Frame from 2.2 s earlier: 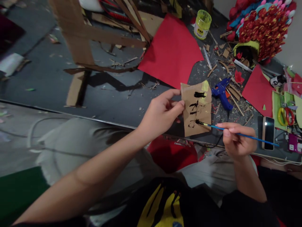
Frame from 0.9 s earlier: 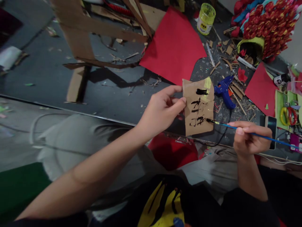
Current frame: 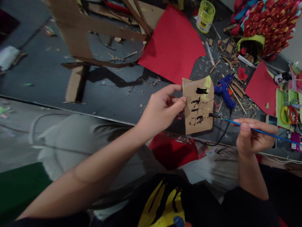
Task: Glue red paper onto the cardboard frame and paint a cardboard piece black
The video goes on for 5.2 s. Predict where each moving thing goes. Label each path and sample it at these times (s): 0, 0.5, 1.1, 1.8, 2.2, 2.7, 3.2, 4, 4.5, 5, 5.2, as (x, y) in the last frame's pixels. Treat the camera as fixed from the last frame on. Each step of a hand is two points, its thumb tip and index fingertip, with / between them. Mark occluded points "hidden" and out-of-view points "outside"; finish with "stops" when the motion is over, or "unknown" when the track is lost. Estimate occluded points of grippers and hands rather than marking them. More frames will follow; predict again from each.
blue paintbrush: (255, 130) (249, 128) (245, 130) (246, 121) (249, 120) (247, 121) (247, 121) (249, 121) (257, 121) (258, 121) (250, 122)
left hand: (186, 99)/(188, 93) (187, 99)/(189, 93) (187, 99)/(188, 94) (188, 102)/(191, 96) (188, 101)/(191, 96) (186, 100)/(189, 94) (186, 101)/(190, 93) (186, 100)/(191, 95) (185, 100)/(189, 94) (187, 102)/(190, 96) (189, 103)/(192, 98)
right hand: (241, 125)/(248, 126) (235, 124)/(243, 127) (231, 127)/(238, 130) (235, 118)/(245, 120) (237, 116)/(246, 118) (239, 117)/(247, 119) (238, 117)/(246, 120) (242, 116)/(250, 120) (252, 115)/(260, 119) (250, 115)/(259, 118) (243, 118)/(252, 120)

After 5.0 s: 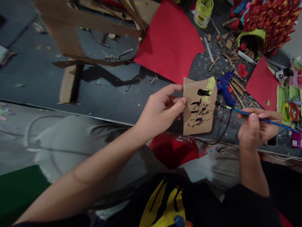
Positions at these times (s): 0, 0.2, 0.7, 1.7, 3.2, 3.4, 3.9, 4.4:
small painted cardboard piece: (199, 106) (200, 107) (205, 115) (207, 112) (205, 110) stops
blue paintbrush: (260, 119) (251, 120) (247, 123) (252, 124) (258, 127) (247, 130) (242, 140) (231, 148)
left hand: (186, 100)/(189, 94) (188, 102)/(191, 96) (194, 112)/(197, 106) (193, 110)/(197, 100) (193, 107)/(194, 98) (194, 107)/(194, 98) (194, 107)/(194, 98) (194, 109)/(195, 100)
right hand: (252, 113)/(260, 116) (244, 116)/(253, 118) (235, 120)/(243, 121) (239, 121)/(247, 125) (247, 123)/(255, 127) (233, 125)/(242, 129) (223, 135)/(230, 139) (216, 138)/(221, 148)

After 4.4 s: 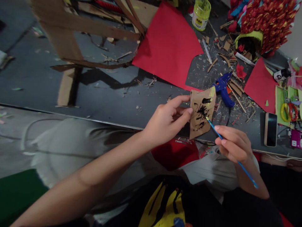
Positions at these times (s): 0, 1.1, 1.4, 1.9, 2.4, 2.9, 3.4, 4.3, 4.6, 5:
small painted cardboard piece: (202, 113) (200, 107) (204, 112) (202, 109) (202, 108) (203, 110) (202, 108) (205, 113) (203, 110) (203, 110)
blue paintbrush: (230, 149) (228, 152) (235, 153) (230, 151) (238, 138) (247, 126) (256, 127) (247, 128) (256, 127) (247, 128)
left hand: (192, 111)/(193, 102) (189, 108)/(190, 98) (191, 111)/(192, 101) (190, 110)/(191, 99) (192, 106)/(192, 97) (191, 108)/(192, 98) (191, 105)/(191, 97) (192, 111)/(195, 102) (190, 108)/(192, 98) (190, 109)/(192, 99)
right hand: (215, 139)/(220, 149) (214, 143)/(220, 153) (219, 144)/(227, 156) (215, 142)/(220, 153) unknown

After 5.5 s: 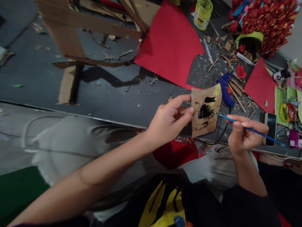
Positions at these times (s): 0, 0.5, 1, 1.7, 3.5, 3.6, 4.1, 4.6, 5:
blue paintbrush: (247, 128) (246, 129) (254, 136) (226, 152) (246, 156) (247, 153) (237, 150) (236, 152) (246, 151)
right hand: (233, 124)/(241, 125) (236, 125)/(244, 126) (239, 134)/(250, 132) (210, 144)/(213, 150) (222, 145)/(228, 145) (232, 154)/(240, 154) (220, 141)/(226, 148) (220, 144)/(223, 149) (230, 143)/(234, 147)

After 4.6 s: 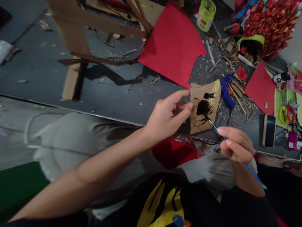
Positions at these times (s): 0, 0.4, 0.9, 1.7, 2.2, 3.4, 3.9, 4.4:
blue paintbrush: (235, 152) (246, 150) (235, 149) (238, 148) (243, 145) (250, 134) (249, 133) (252, 130)
right hand: (220, 144)/(224, 148) (230, 142)/(235, 147) (220, 140)/(223, 147) (223, 139)/(226, 145) (228, 141)/(230, 139) (243, 130)/(246, 128) (238, 128)/(242, 127) (242, 126)/(246, 125)

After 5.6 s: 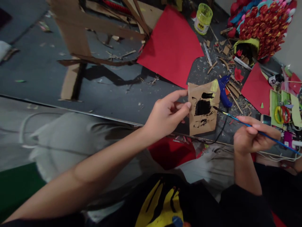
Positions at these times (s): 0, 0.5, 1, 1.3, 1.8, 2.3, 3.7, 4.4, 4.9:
small painted cardboard piece: (203, 107) (201, 105) (201, 104) (201, 105) (200, 104) (201, 106) (199, 103) (198, 102) (201, 109)
blue paintbrush: (256, 130) (246, 132) (250, 131) (252, 130) (238, 153) (232, 151) (228, 149) (232, 149) (239, 147)
left hand: (191, 104)/(193, 95) (188, 100)/(191, 93) (187, 100)/(190, 92) (187, 99)/(190, 93) (187, 100)/(191, 94) (188, 102)/(191, 95) (187, 102)/(190, 94) (186, 99)/(188, 90) (190, 105)/(194, 97)
right hand: (250, 130)/(254, 126) (234, 137)/(240, 130) (239, 131)/(242, 128) (240, 129)/(243, 124) (220, 144)/(217, 144) (216, 143)/(214, 145) (212, 143)/(212, 144) (216, 142)/(216, 143) (222, 142)/(222, 138)

